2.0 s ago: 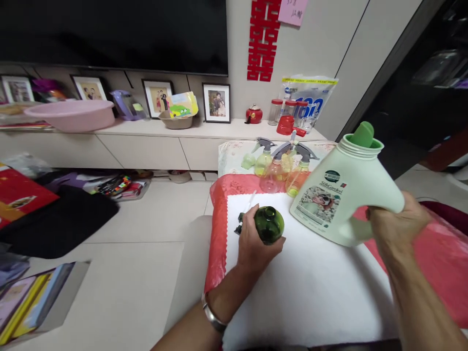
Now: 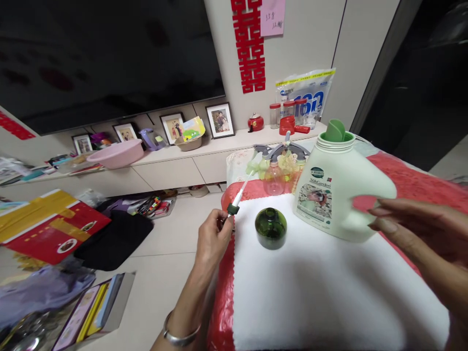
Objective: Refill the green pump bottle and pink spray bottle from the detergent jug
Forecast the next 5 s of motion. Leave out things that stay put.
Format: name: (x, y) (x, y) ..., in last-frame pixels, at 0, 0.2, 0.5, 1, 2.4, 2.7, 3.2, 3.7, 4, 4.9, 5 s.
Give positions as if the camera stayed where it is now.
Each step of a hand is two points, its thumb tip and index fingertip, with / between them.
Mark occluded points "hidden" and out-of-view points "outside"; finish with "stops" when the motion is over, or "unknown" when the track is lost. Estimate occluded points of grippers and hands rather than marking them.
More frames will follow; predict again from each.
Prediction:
round dark green bottle: (271, 228) (271, 228) (271, 228) (271, 228) (308, 251) (307, 249) (307, 247) (297, 238) (290, 238) (293, 240) (293, 240)
dark green pump head with tube: (232, 211) (246, 217) (296, 264) (300, 251) (380, 218) (332, 215) (312, 220) (302, 219) (297, 221) (293, 219) (293, 219)
left hand: (230, 218)/(229, 222) (239, 223)/(243, 223) (274, 256)/(287, 261) (288, 247)/(299, 236) (317, 275)/(302, 227) (319, 274)/(301, 226) (319, 273)/(301, 225) (309, 260)/(294, 219) (302, 248)/(292, 219) (297, 229)/(295, 221) (297, 229)/(296, 221)
right hand: (377, 229)/(384, 205) (372, 245)/(367, 223) (318, 267)/(302, 238) (302, 257)/(293, 252) (368, 230)/(367, 202) (333, 225)/(322, 208) (313, 228)/(310, 230) (303, 227)/(297, 225) (301, 230)/(294, 224) (302, 229)/(294, 220) (301, 229)/(294, 220)

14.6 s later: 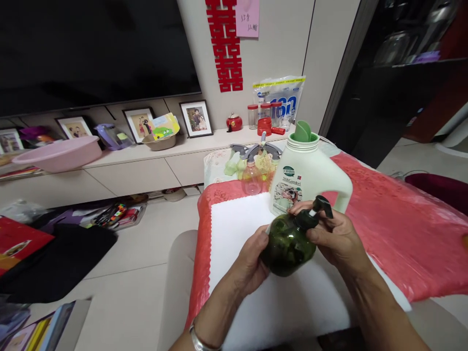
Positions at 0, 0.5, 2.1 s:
round dark green bottle: (288, 245) (284, 248) (277, 248)
dark green pump head with tube: (314, 213) (308, 214) (296, 207)
left hand: (268, 231)/(283, 224) (266, 242)/(287, 228) (249, 237)/(278, 223)
right hand: (305, 231)/(298, 213) (303, 228)/(289, 211) (278, 269)/(284, 209)

